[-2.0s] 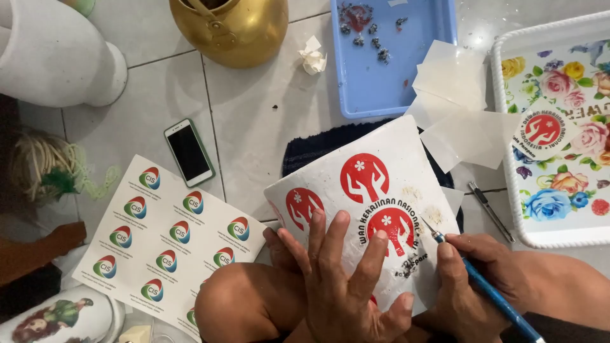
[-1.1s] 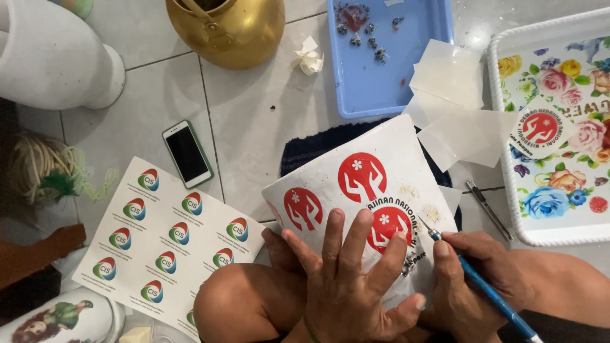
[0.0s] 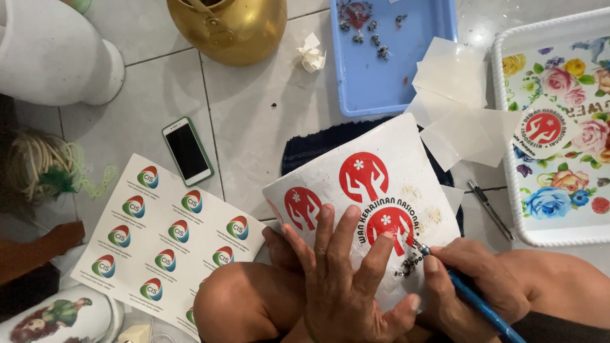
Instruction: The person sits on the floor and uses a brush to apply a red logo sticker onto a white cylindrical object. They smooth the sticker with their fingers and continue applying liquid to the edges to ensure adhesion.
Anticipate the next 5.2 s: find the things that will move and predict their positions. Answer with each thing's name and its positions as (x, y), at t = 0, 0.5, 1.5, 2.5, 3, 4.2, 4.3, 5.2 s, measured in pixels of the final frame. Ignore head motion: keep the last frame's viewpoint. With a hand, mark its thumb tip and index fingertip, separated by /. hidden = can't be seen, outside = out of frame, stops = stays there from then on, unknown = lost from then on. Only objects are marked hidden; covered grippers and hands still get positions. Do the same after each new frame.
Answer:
white cylindrical pot with red logos: (367, 213) (366, 212) (366, 212) (367, 212) (370, 220) (355, 278) (355, 278) (368, 231)
blue-handled craft knife: (469, 293) (468, 293) (467, 294) (483, 289) (494, 298) (499, 304) (503, 303) (514, 217)
left hand: (419, 299)/(393, 235) (417, 296)/(397, 238) (415, 292)/(394, 236) (424, 300)/(401, 239) (418, 314)/(388, 241) (208, 330)/(225, 264) (231, 319)/(233, 259) (368, 167)/(345, 175)
right hand: (429, 255)/(433, 254) (426, 255)/(429, 252) (420, 264)/(425, 256) (452, 267)/(457, 227) (451, 247)/(449, 249) (462, 259)/(460, 258) (463, 258)/(462, 256) (438, 211)/(436, 205)

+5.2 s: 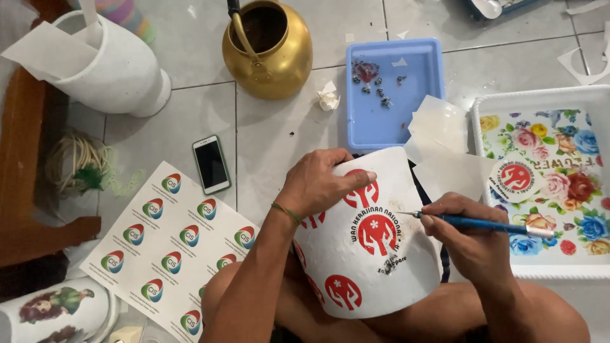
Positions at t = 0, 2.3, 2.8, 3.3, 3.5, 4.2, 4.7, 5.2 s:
white cylindrical pot with red logos: (367, 233) (362, 228) (357, 231) (350, 237) (344, 239) (348, 238) (337, 241) (339, 241)
blue-handled craft knife: (478, 223) hidden (398, 302) (391, 286) (399, 277) (369, 234) (386, 232) (452, 214)
clear decal film strip with black lettering: (375, 210) (375, 210) (380, 206) (377, 207) (378, 208) (359, 214) (379, 210) (398, 207)
left hand: (372, 174)/(353, 182) (382, 177)/(357, 149) (378, 181)/(356, 153) (377, 172)/(332, 178) (366, 154)/(326, 177) (327, 128)/(362, 157) (307, 128)/(358, 162) (312, 135)/(355, 163)

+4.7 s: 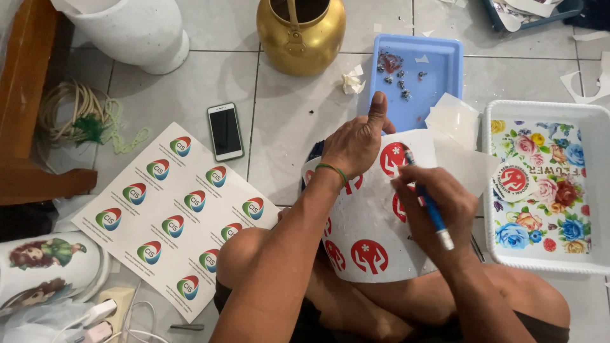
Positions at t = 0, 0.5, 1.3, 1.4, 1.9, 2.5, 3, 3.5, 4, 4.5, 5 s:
white cylindrical pot with red logos: (377, 205) (379, 205) (384, 205) (383, 205) (384, 204) (385, 200) (386, 203) (389, 199) (390, 204) stops
blue-handled craft knife: (427, 199) (487, 190) (522, 270) (525, 280) (526, 330) outside outside outside outside outside (498, 341)
clear decal film strip with black lettering: (409, 186) (424, 186) (448, 217) (447, 223) (449, 256) (500, 321) (567, 306) (548, 307) (483, 330) (474, 332) (449, 331)
left hand: (375, 88)/(399, 135) (380, 95)/(394, 137) (387, 97)/(393, 137) (388, 98)/(393, 136) (394, 100)/(395, 137) (399, 104)/(393, 136) (445, 234)/(434, 225) (452, 229)/(438, 242) (468, 322)/(473, 323) outside/(460, 334) outside
right hand: (398, 180)/(397, 171) (450, 169)/(463, 159) (479, 236)/(502, 229) (481, 245)/(508, 237) (474, 290)/(505, 285) outside outside (597, 323)/outside outside outside (490, 320)/(468, 300)

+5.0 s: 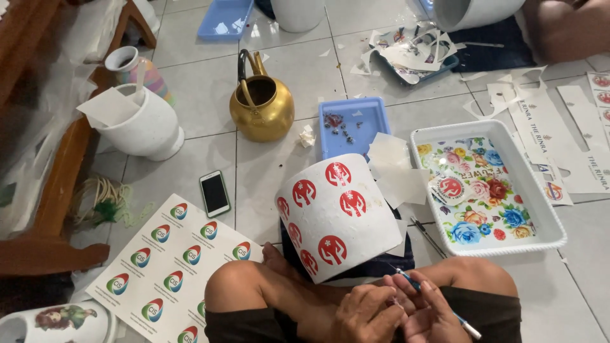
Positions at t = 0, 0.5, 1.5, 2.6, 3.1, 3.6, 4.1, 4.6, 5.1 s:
blue-handled craft knife: (437, 302) (426, 304) (454, 278) (532, 235) (472, 198) (526, 176) (452, 186) (422, 201) (424, 213)
clear decal film strip with black lettering: (394, 299) (387, 298) (343, 136) hidden hidden hidden hidden hidden hidden
square paper decal with red logo and black text: (450, 188) (450, 188) (450, 188) (450, 188) (450, 188) (483, 169) (389, 196) (367, 211) (368, 219)
left hand: (397, 310)/(398, 316) (387, 292)/(396, 296) (342, 128)/(334, 118) (305, 122)/(303, 112) unknown
right hand: (425, 284)/(409, 275) (415, 291)/(406, 278) (445, 267)/(443, 256) (504, 222)/(507, 220) (462, 192)/(472, 186) (493, 174)/(504, 164) (420, 187)/(423, 174) (392, 201)/(397, 193) (392, 214)/(399, 204)

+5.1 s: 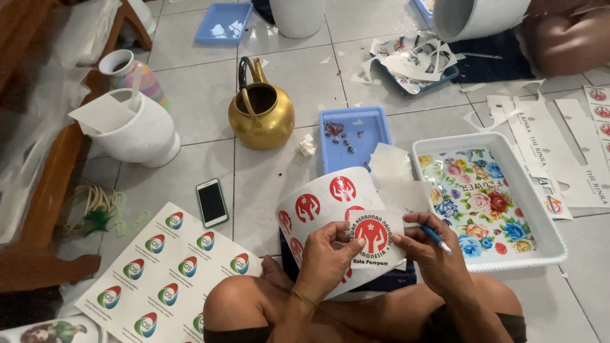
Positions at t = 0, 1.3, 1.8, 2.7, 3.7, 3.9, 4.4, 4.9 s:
white cylindrical pot with red logos: (332, 227) (341, 235) (340, 237) (335, 222) (341, 224) stops
blue-handled craft knife: (430, 232) (401, 215) (406, 232) (436, 255) (429, 248) stops
square paper decal with red logo and black text: (373, 238) (367, 235) (367, 235) (380, 245) (392, 240) stops
left hand: (362, 240)/(353, 227) (266, 218)/(285, 230) (272, 205)/(296, 208) (350, 268)/(326, 226) (362, 271)/(353, 229) (363, 272)/(352, 226) (363, 271)/(356, 232) (362, 273)/(349, 227)
right hand: (398, 233)/(404, 222) (382, 208)/(379, 216) (398, 232)/(394, 233) (402, 249)/(424, 234) (408, 241)/(416, 231) stops

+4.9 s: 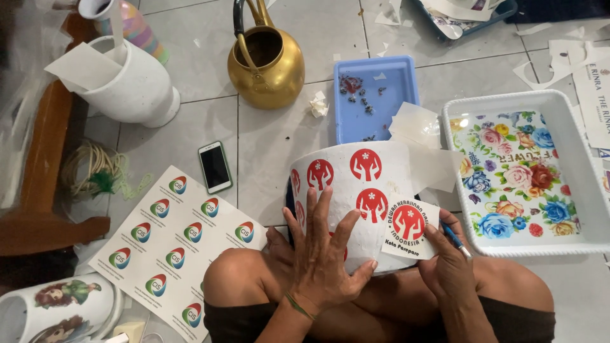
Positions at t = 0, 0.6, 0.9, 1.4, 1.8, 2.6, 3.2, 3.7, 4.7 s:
blue-handled craft knife: (452, 236) (451, 236) (451, 236) (451, 236) (452, 236) (485, 246) (501, 268) (516, 290) (474, 275)
square paper decal with red logo and black text: (410, 226) (410, 225) (409, 225) (409, 224) (409, 226) (429, 228) (377, 314) (438, 268) (414, 282)
left hand: (372, 266)/(359, 215) (372, 264)/(367, 219) (372, 264)/(364, 218) (372, 265)/(364, 210) (373, 266)/(366, 213) (369, 265)/(344, 208) (324, 273)/(365, 263) (327, 264)/(335, 249) (356, 291)/(345, 255)
right hand: (427, 227)/(437, 213) (427, 226)/(436, 212) (427, 226)/(436, 213) (427, 226)/(436, 213) (428, 226)/(436, 214) (447, 237)/(468, 216) (421, 333)/(411, 306) (466, 267)/(490, 268) (437, 277)/(451, 264)

